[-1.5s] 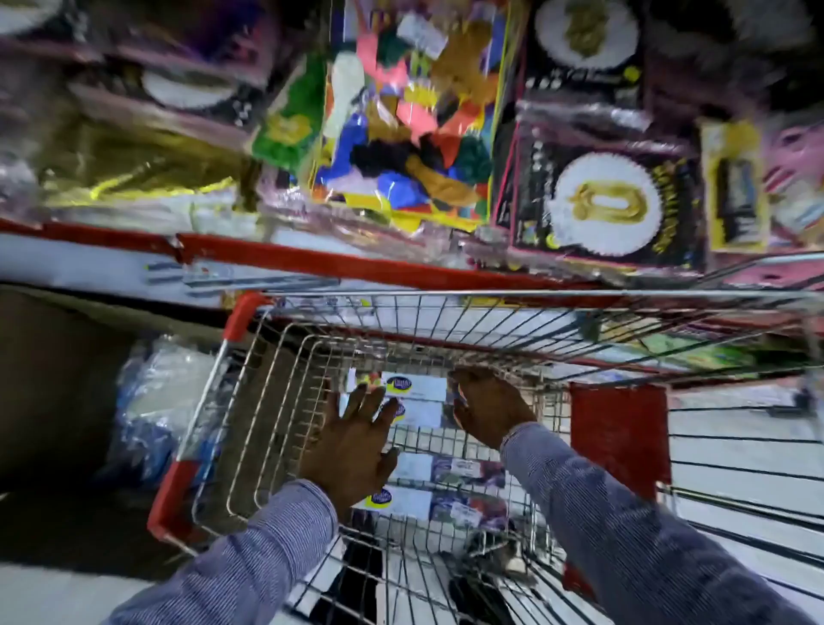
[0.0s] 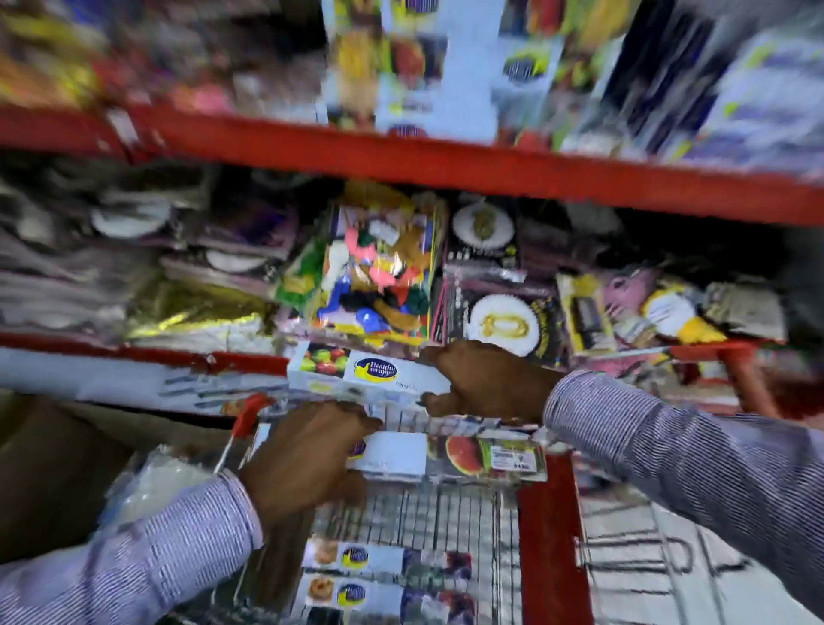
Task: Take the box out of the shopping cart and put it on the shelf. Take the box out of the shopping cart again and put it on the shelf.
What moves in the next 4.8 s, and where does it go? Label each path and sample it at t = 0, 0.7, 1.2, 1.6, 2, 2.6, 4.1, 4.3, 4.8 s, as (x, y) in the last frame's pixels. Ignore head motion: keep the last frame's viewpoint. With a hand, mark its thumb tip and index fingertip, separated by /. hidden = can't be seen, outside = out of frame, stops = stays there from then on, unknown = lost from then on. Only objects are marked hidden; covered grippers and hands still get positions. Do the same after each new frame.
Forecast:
light blue cling wrap box: (409, 380) (460, 34) (468, 78) (469, 56) (465, 62) stops
light blue cling wrap box: (402, 457) (478, 99) (451, 85) (452, 88) (465, 70) (466, 90) hidden hidden hidden
light blue food wrap box: (388, 559) (388, 559) (388, 559) (388, 559) (388, 559) (388, 559) (388, 559) (388, 559) (393, 541)
left hand: (369, 484)/(382, 423) (411, 100)/(438, 24) (402, 79)/(424, 33) (406, 78)/(420, 35) (436, 64)/(443, 0) (449, 77)/(451, 35) (364, 500)/(357, 450) (353, 531)/(352, 491) (343, 593)/(343, 582)
right hand: (422, 397)/(423, 361) (511, 12)/outside (482, 42)/(483, 9) (482, 44)/(470, 3) outside/(525, 33) (525, 53)/(516, 40) (418, 489)/(424, 452) (404, 545)/(401, 507) (410, 552)/(404, 526)

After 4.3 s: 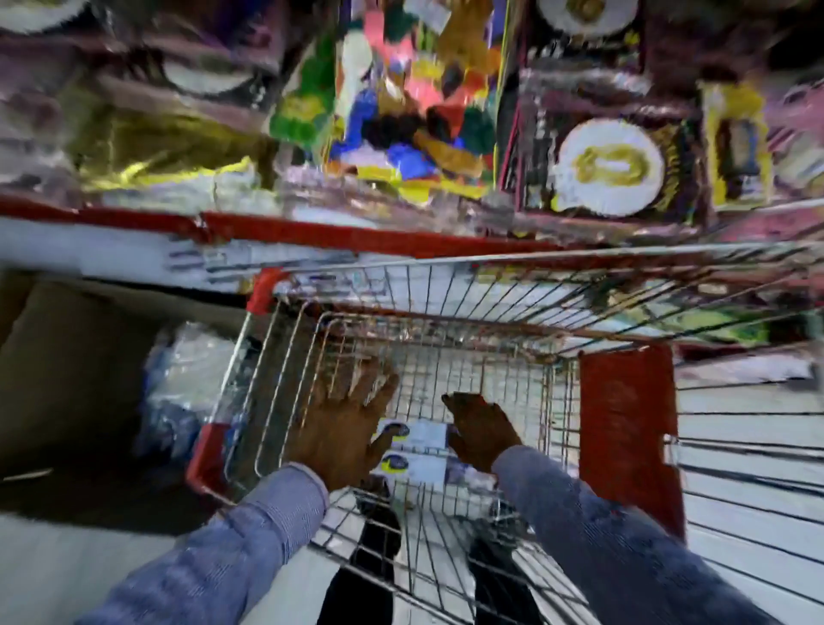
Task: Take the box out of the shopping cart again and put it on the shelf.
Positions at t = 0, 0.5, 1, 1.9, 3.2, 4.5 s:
light blue food wrap box: (435, 436) (437, 420) (459, 390) hidden hidden hidden
left hand: (398, 419)/(393, 376) (389, 469)/(388, 459) (390, 475)/(407, 449) outside unknown
right hand: (452, 428)/(447, 389) (456, 430)/(448, 405) (468, 411)/(465, 373) unknown

